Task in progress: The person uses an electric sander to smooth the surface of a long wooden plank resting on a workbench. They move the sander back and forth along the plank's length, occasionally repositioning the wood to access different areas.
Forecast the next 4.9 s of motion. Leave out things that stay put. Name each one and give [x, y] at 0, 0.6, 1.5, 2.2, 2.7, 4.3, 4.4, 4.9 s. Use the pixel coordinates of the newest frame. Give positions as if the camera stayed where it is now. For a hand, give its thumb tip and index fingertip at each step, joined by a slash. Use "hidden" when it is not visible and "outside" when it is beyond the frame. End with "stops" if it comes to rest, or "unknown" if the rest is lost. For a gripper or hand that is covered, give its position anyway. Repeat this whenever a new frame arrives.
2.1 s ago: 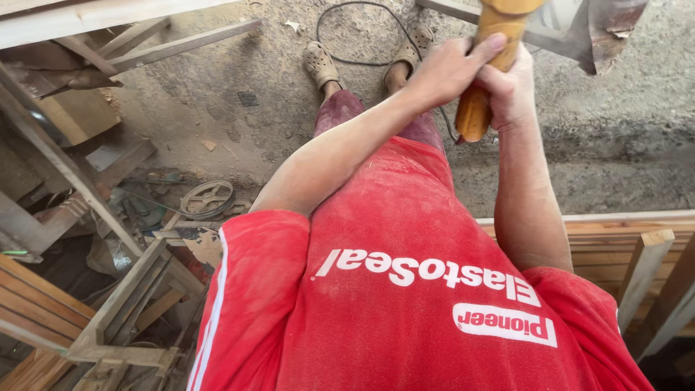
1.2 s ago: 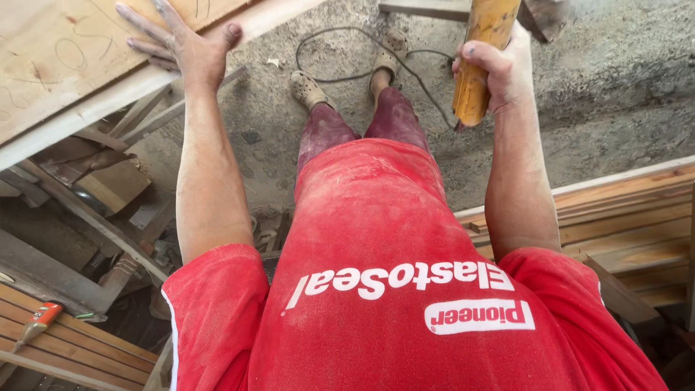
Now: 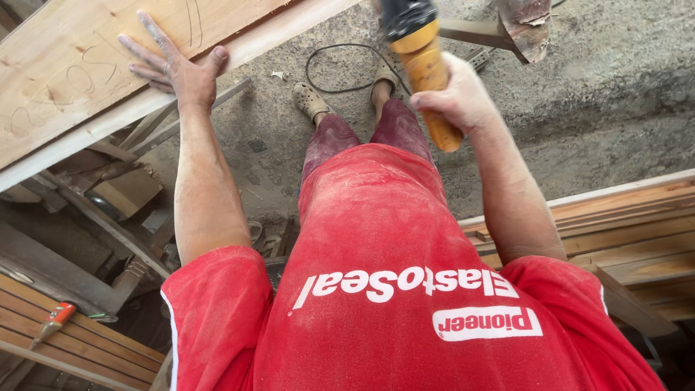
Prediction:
yellow and black corded electric sander: [422, 63] [411, 64] [495, 44] [515, 34] [436, 62] [401, 48] [365, 57] [285, 84]
left hand: [228, 57]/[146, 21] [234, 63]/[158, 27] [232, 74]/[153, 33] [227, 72]/[148, 37] [228, 74]/[148, 37] [303, 65]/[285, 59] [323, 85]/[302, 67] [285, 102]/[316, 88]
right hand: [418, 95]/[424, 63] [404, 101]/[405, 67] [477, 76]/[481, 50] [495, 57]/[499, 32] [430, 94]/[433, 63] [395, 91]/[395, 67] [366, 97]/[365, 75] [290, 120]/[284, 97]

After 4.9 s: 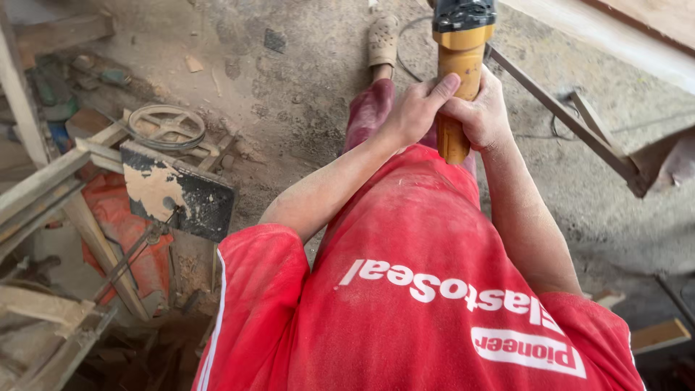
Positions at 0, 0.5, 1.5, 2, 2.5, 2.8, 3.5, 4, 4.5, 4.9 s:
yellow and black corded electric sander: [460, 63] [451, 65] [462, 77] [597, 157] [569, 126] [609, 154] [456, 71] [496, 87] [415, 54] [509, 92]
left hand: [451, 80]/[457, 86] [440, 77]/[446, 89] [456, 82]/[457, 93] [595, 161]/[559, 163] [564, 134]/[539, 141] [615, 158]/[580, 165] [445, 74]/[452, 83] [492, 93]/[470, 106] [404, 56]/[419, 68] [505, 94]/[494, 104]
right hand: [443, 99]/[447, 72] [433, 94]/[440, 67] [449, 102]/[456, 77] [582, 169]/[591, 153] [561, 150]/[562, 128] [605, 165]/[611, 148] [440, 94]/[449, 65] [474, 108]/[482, 87] [398, 76]/[407, 51] [487, 111]/[498, 89]

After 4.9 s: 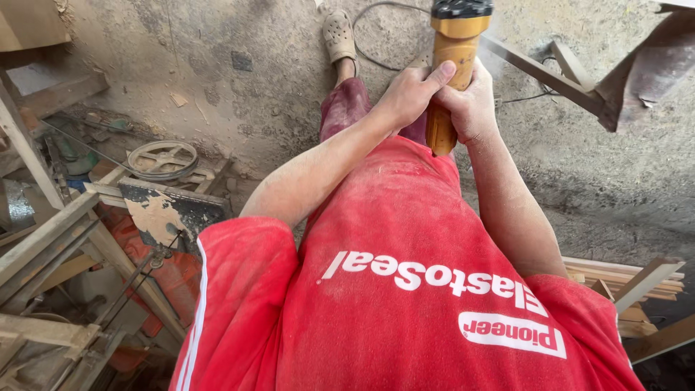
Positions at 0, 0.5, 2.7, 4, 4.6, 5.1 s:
yellow and black corded electric sander: [454, 59] [540, 44] [454, 75] [553, 105] [519, 90] [465, 46]
left hand: [448, 62]/[447, 75] [540, 62]/[506, 88] outside outside outside/[607, 388] [498, 386]/[510, 369]
right hand: [433, 83]/[442, 58] [517, 76]/[523, 56] [434, 103]/[448, 73] [530, 119]/[536, 98] [496, 112]/[500, 87] [441, 87]/[450, 55]

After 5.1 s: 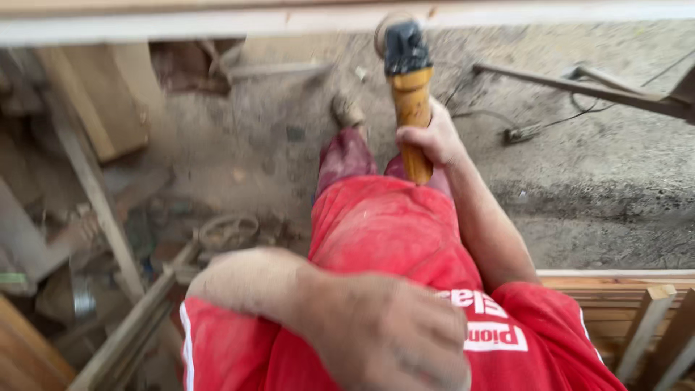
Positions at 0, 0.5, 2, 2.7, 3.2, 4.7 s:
yellow and black corded electric sander: [410, 100] [370, 101] [367, 109] [373, 111] [435, 113] [549, 126]
left hand: outside/[435, 376] [364, 117]/[377, 115] [358, 119]/[376, 125] [358, 119]/[381, 131] [418, 123]/[425, 135] [309, 50]/outside
right hand: [399, 136]/[403, 108] [362, 132]/[361, 104] [349, 136]/[351, 111] [358, 137]/[364, 112] [412, 136]/[418, 109] [533, 133]/[534, 116]

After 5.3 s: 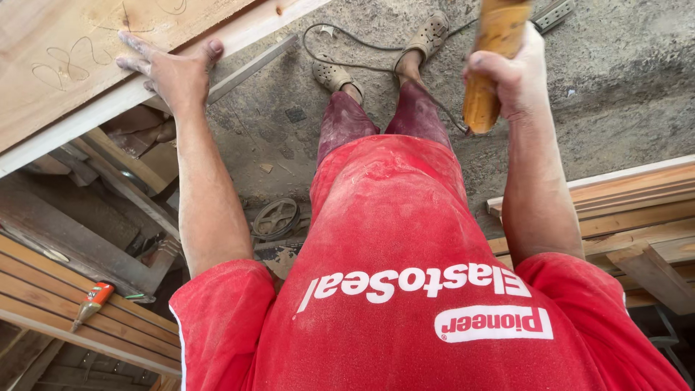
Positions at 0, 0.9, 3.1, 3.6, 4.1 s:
yellow and black corded electric sander: [497, 38] [492, 41] [346, 70] [382, 57] [293, 86]
right hand: [473, 61]/[482, 31] [468, 82]/[475, 47] [353, 109]/[347, 76] [380, 95]/[376, 68] [304, 121]/[299, 87]

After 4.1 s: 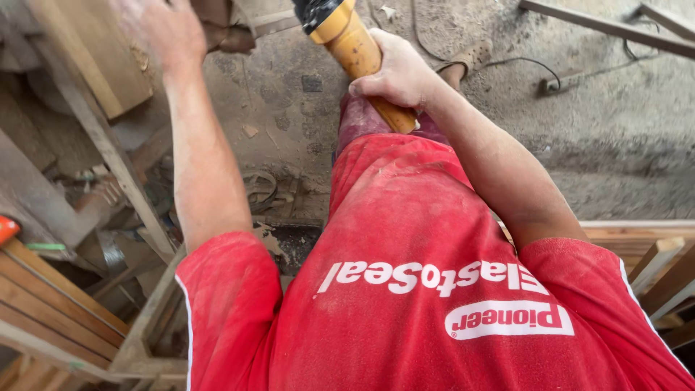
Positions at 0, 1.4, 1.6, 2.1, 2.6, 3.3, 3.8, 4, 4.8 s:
yellow and black corded electric sander: [354, 49] [452, 45] [411, 51] [467, 58] [503, 37] outside outside outside outside
left hand: outside [290, 10]/outside [271, 7]/outside [225, 17]/outside [296, 7]/outside outside [475, 5]/outside outside outside
right hand: [354, 91]/[356, 53] [437, 82]/[442, 48] [409, 85]/[413, 49] [450, 90]/[454, 57] [485, 77]/[491, 43] outside [678, 63]/[686, 29] outside outside

